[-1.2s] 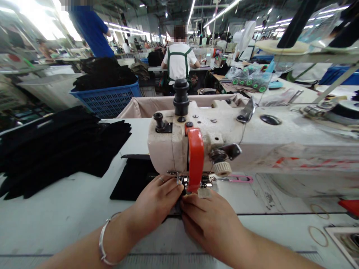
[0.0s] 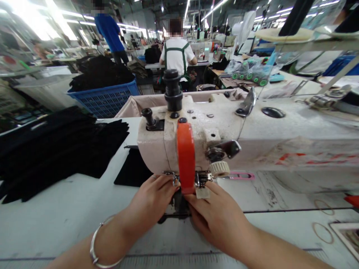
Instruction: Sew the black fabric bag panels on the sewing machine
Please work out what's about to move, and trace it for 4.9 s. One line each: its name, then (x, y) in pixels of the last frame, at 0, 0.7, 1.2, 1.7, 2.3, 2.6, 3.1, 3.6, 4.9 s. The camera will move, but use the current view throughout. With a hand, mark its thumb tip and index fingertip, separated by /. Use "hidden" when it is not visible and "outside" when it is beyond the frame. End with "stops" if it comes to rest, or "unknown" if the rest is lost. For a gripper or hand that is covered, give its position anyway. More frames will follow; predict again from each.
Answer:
left hand: (173, 188)/(181, 188) (173, 193)/(182, 188) (172, 191)/(177, 191) (168, 186)/(179, 181) (175, 187)/(178, 190) (175, 187)/(177, 188) (175, 181)/(177, 186) (173, 190)/(183, 188) (171, 186)/(182, 189)
right hand: (193, 207)/(187, 206) (195, 205)/(181, 192) (193, 202)/(187, 199) (184, 188)/(180, 188) (194, 203)/(187, 202) (195, 200)/(192, 203) (197, 199)/(195, 202) (196, 202)/(190, 199) (198, 199)/(193, 202)

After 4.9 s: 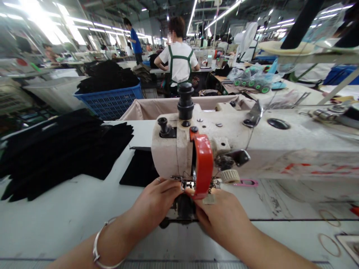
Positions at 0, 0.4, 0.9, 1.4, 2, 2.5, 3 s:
black fabric bag panel: (144, 171) (145, 169) (144, 168) (149, 226) (167, 212) (169, 217) (171, 223)
left hand: (174, 191)/(185, 194) (175, 189)/(188, 192) (173, 183)/(183, 188) (173, 191)/(185, 191) (159, 218)/(167, 195) unknown
right hand: (201, 204)/(196, 208) (200, 206)/(191, 201) (199, 202)/(189, 195) (201, 204)/(191, 200) (195, 206)/(182, 198) unknown

